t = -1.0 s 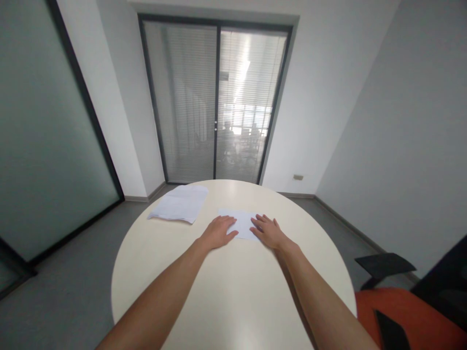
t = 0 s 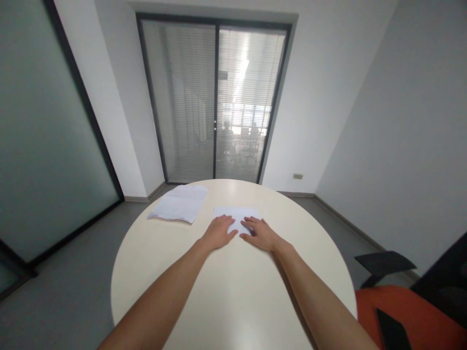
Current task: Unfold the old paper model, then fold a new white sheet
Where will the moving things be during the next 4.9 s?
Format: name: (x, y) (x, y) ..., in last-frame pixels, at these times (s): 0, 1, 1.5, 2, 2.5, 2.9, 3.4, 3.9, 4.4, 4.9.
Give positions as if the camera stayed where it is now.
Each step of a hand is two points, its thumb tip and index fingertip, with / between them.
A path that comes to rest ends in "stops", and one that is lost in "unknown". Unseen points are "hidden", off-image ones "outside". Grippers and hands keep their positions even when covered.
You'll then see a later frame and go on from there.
folded white paper sheet: (237, 221) (237, 220) (237, 219) (236, 218) (239, 216) (239, 214) (242, 223) (244, 241) (245, 238) (237, 226)
left hand: (237, 231)/(235, 221) (238, 231)/(236, 223) (238, 230)/(237, 223) (236, 227)/(235, 225) (223, 222)/(226, 220) (223, 212)/(220, 213) (222, 211)/(218, 198) (241, 242)/(245, 233) (238, 237)/(240, 230) (233, 230)/(231, 222)
right hand: (241, 235)/(241, 222) (241, 235)/(241, 222) (241, 235)/(241, 222) (246, 230)/(241, 224) (256, 223)/(252, 219) (257, 214)/(258, 215) (260, 213)/(258, 208) (253, 219)/(249, 216) (249, 228)/(244, 223) (245, 231)/(242, 223)

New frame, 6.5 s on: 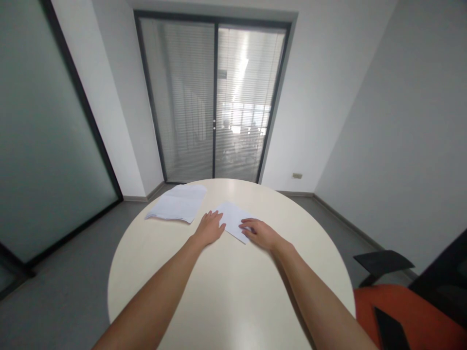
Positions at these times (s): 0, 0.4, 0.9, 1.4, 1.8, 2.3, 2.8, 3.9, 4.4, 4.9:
left hand: (224, 224)/(223, 215) (230, 230)/(232, 223) (230, 233)/(232, 227) (230, 228)/(230, 227) (230, 225)/(229, 227) (229, 225)/(230, 228) (229, 224)/(229, 227) (229, 225)/(230, 225) (229, 225)/(231, 222) (230, 228)/(235, 228)
right hand: (244, 231)/(238, 227) (245, 231)/(240, 226) (247, 230)/(243, 229) (242, 239)/(241, 231) (245, 228)/(242, 232) (245, 224)/(247, 231) (246, 223)/(245, 226) (248, 224)/(244, 218) (248, 224)/(242, 220) (249, 224)/(242, 222)

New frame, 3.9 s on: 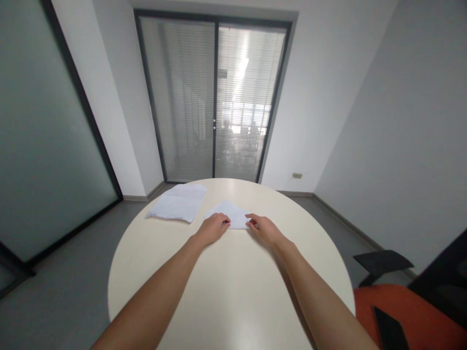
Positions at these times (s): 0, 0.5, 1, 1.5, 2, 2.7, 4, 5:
folded white paper sheet: (232, 216) (232, 216) (233, 218) (233, 217) (233, 217) (232, 215) (233, 222) (232, 231)
left hand: (229, 224)/(230, 224) (229, 225)/(232, 221) (230, 228)/(235, 227) (232, 230)/(235, 228) (232, 229)/(235, 228) (233, 229)/(237, 227) (235, 235)/(243, 231) (236, 235)/(240, 230)
right hand: (248, 223)/(244, 217) (249, 224)/(242, 219) (250, 224)/(243, 221) (248, 224)/(242, 222) (247, 226)/(242, 224) (244, 228)/(237, 226) (245, 228)/(245, 218) (245, 230)/(243, 219)

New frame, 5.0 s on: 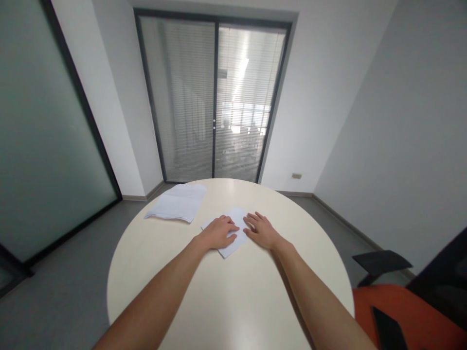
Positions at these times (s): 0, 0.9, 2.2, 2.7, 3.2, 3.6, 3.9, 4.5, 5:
folded white paper sheet: (232, 231) (233, 223) (236, 217) (236, 219) (239, 221) stops
left hand: (236, 236)/(240, 230) (239, 245)/(241, 230) (233, 225)/(230, 226) (228, 224)/(229, 216) (227, 225)/(231, 221) (238, 234)/(235, 224) (238, 235)/(236, 222) stops
right hand: (245, 230)/(243, 219) (250, 227)/(243, 226) (246, 229)/(244, 233) (246, 230)/(241, 222) (243, 233)/(241, 236) (241, 237)/(236, 224) (242, 235)/(236, 223) (243, 231)/(236, 225) (249, 226)/(245, 224)

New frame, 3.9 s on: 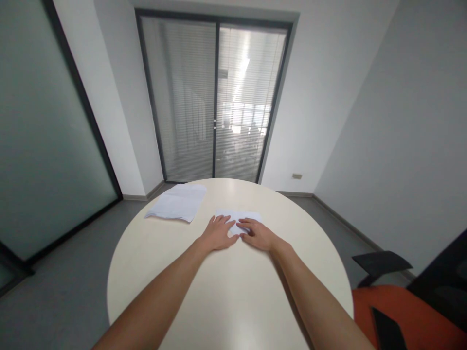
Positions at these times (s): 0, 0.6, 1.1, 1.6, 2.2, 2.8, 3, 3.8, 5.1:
left hand: (238, 236)/(236, 223) (240, 238)/(238, 223) (239, 238)/(237, 224) (239, 240)/(238, 231) (238, 240)/(238, 234) (231, 230)/(235, 218) (231, 229)/(235, 216) (236, 232)/(236, 226) (236, 236)/(237, 225)
right hand: (242, 236)/(236, 224) (243, 231)/(236, 226) (249, 227)/(245, 225) (248, 228)/(243, 226) (249, 230)/(245, 216) (249, 230)/(244, 216) (249, 230)/(244, 216) (242, 231)/(241, 219) (249, 231)/(244, 229)

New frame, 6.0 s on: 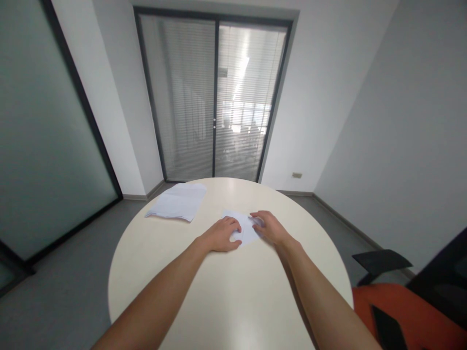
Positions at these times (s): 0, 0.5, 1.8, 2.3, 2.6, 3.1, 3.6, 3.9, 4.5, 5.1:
folded white paper sheet: (244, 227) (245, 226) (241, 227) (239, 225) (237, 221) (238, 220) (239, 220) (239, 220) (239, 217) (240, 212)
left hand: (239, 243)/(241, 234) (239, 243)/(240, 235) (240, 243)/(242, 233) (239, 238)/(240, 225) (238, 234)/(240, 224) (239, 236)/(241, 224) (242, 235)/(243, 227) (241, 230)/(242, 227) (228, 225)/(231, 222) (224, 213)/(224, 211)
right hand: (255, 226)/(251, 216) (256, 225)/(249, 216) (249, 228)/(245, 225) (248, 229)/(242, 225) (246, 229)/(241, 222) (242, 233)/(238, 220) (245, 229)/(241, 220) (250, 233)/(242, 222) (251, 226)/(245, 221) (256, 216)/(255, 214)

